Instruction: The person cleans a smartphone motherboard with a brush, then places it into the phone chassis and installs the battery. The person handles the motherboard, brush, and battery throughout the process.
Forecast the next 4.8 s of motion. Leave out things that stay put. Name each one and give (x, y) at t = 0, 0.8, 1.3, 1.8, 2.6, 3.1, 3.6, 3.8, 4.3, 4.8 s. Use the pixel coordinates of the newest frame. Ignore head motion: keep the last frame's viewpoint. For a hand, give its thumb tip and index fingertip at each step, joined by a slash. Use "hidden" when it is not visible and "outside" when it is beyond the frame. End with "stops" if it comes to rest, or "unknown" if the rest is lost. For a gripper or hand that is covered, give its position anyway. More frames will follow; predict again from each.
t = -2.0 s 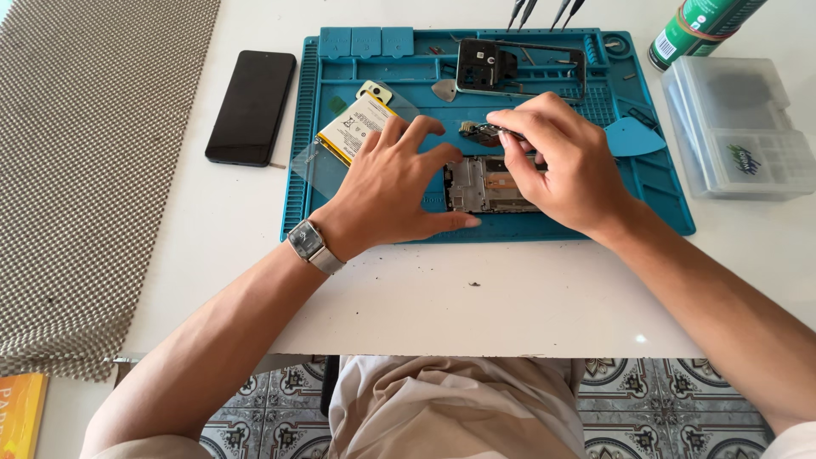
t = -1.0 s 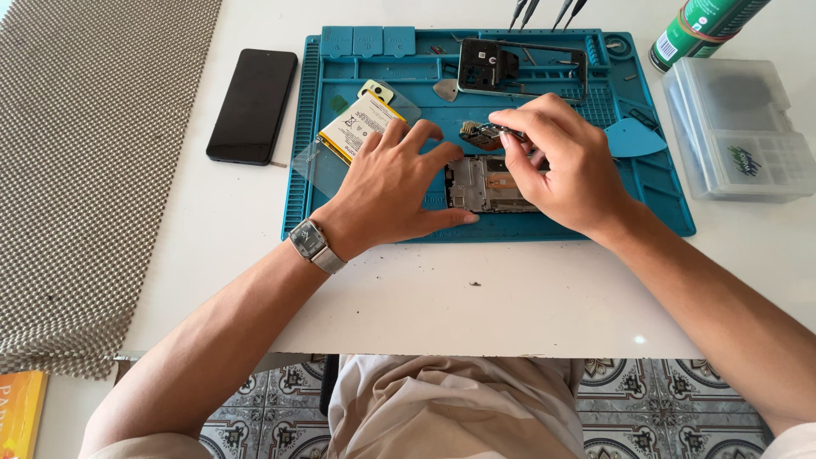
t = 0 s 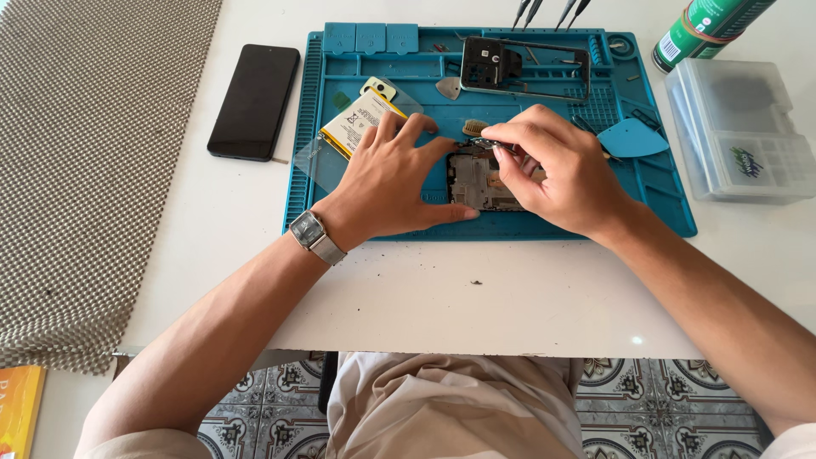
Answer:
smartphone motherboard with copper shielding: (491, 145) (486, 157) (474, 170) (473, 154) (476, 171) (475, 176) stops
left hand: (471, 222)/(453, 146) (468, 228)/(445, 140) (465, 158)/(420, 202) (462, 155)/(463, 162) (462, 176)/(451, 172) (460, 181)/(448, 181) (461, 182)/(448, 184) (460, 183)/(448, 183) (455, 173)/(447, 157) (454, 167)/(457, 143)
right hand: (498, 151)/(488, 135) (490, 167)/(487, 151) (481, 189)/(487, 177) (482, 189)/(494, 120) (484, 164)/(474, 133) (483, 166)/(472, 141) (479, 169)/(471, 143) (480, 171)/(472, 144) (480, 176)/(475, 141) (477, 182)/(475, 144)

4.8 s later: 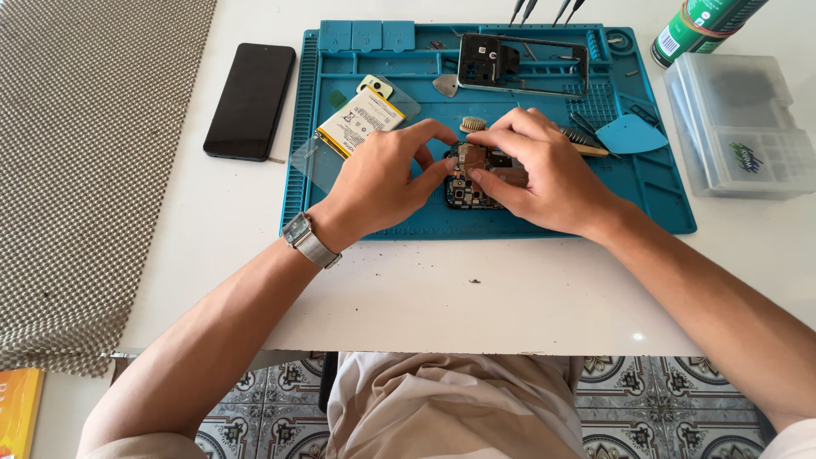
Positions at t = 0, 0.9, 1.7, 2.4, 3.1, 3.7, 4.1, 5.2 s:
left hand: (451, 165)/(453, 140) (452, 176)/(450, 148) (453, 180)/(449, 152) (453, 179)/(451, 151) (450, 182)/(448, 153) (447, 181)/(450, 151) (454, 189)/(451, 148) (453, 192)/(449, 153)
right hand: (473, 179)/(472, 142) (464, 227)/(468, 145) (464, 222)/(468, 146) (467, 221)/(469, 144) (466, 221)/(469, 147) (463, 221)/(466, 151) (464, 225)/(464, 149) (484, 210)/(467, 150)

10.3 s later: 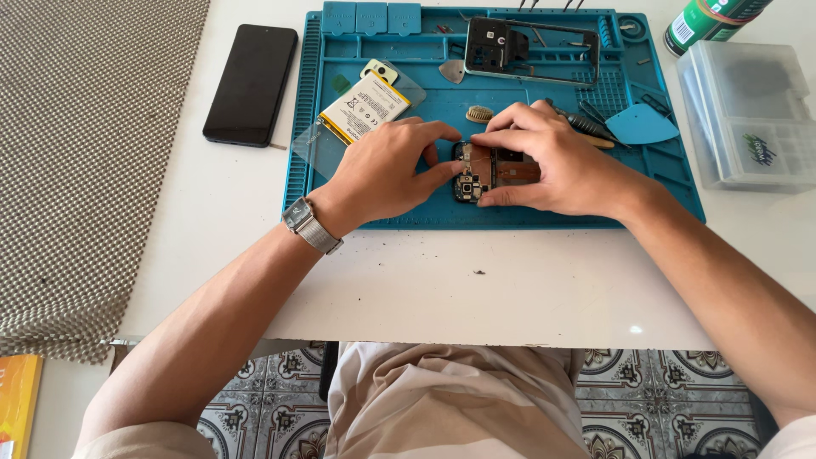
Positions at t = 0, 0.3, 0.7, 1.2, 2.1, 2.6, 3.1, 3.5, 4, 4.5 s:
left hand: (458, 172)/(456, 141) (463, 174)/(457, 141) (459, 179)/(455, 141) (454, 174)/(459, 139) (456, 170)/(464, 131) (458, 162)/(466, 131) (463, 161)/(469, 134) (461, 170)/(465, 137) (445, 183)/(461, 140) (463, 216)/(458, 139)
right hand: (485, 210)/(476, 143) (489, 207)/(478, 142) (488, 205)/(476, 140) (487, 185)/(476, 135) (484, 183)/(473, 131) (486, 178)/(475, 130) (488, 179)/(476, 135) (481, 195)/(476, 139) (479, 220)/(477, 144) (501, 201)/(484, 143)

